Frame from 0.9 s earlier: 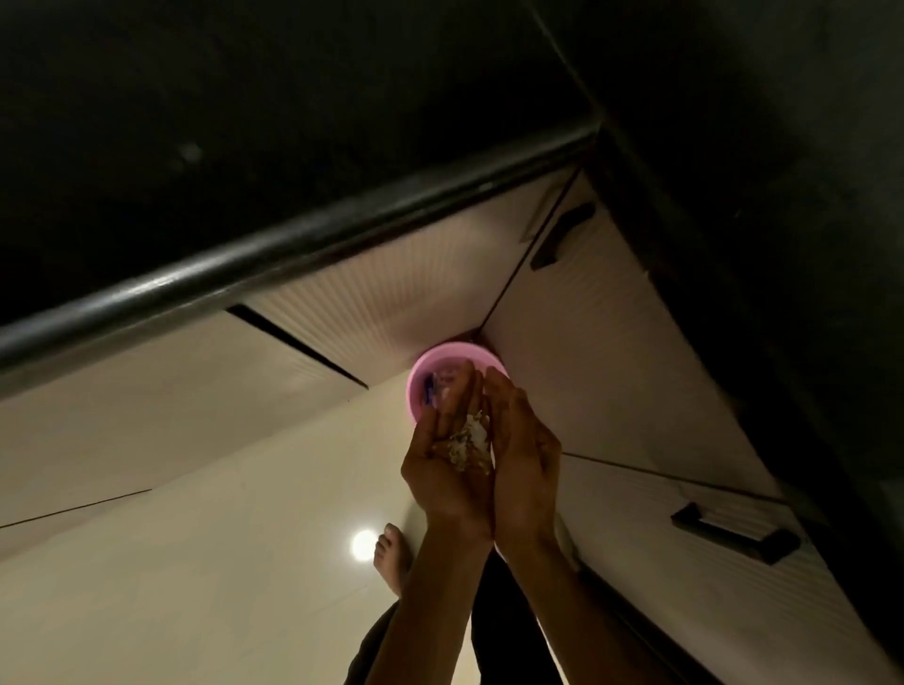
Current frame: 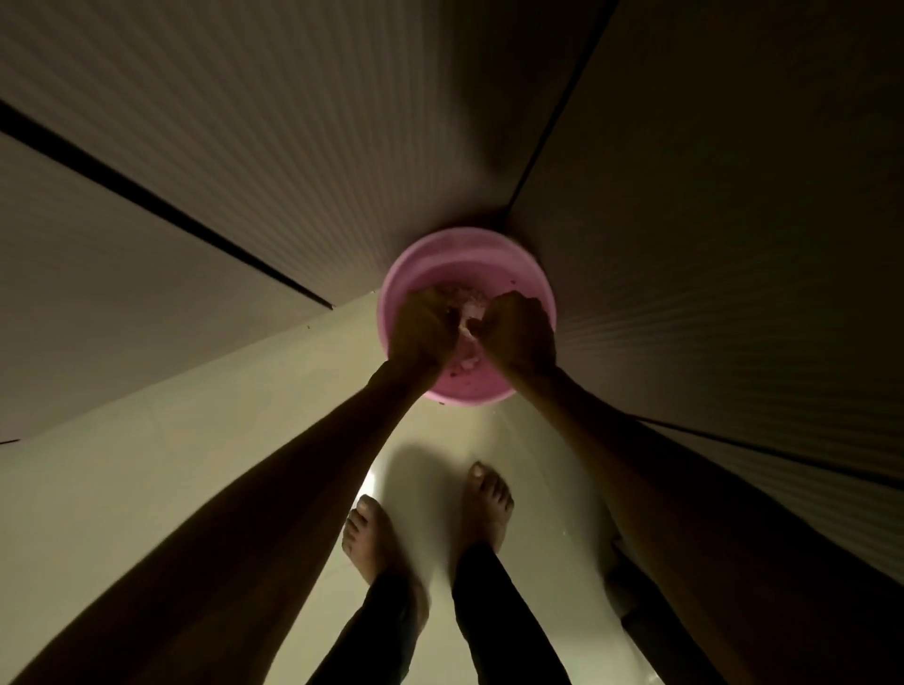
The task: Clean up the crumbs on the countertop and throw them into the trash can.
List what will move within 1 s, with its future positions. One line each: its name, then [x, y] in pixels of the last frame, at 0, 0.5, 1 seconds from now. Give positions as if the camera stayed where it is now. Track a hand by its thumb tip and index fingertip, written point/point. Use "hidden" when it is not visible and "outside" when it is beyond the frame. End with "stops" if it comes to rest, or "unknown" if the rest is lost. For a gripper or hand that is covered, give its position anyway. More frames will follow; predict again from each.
right hand: [473, 317]/[481, 318] [492, 315]/[483, 308] [474, 296]/[487, 314]

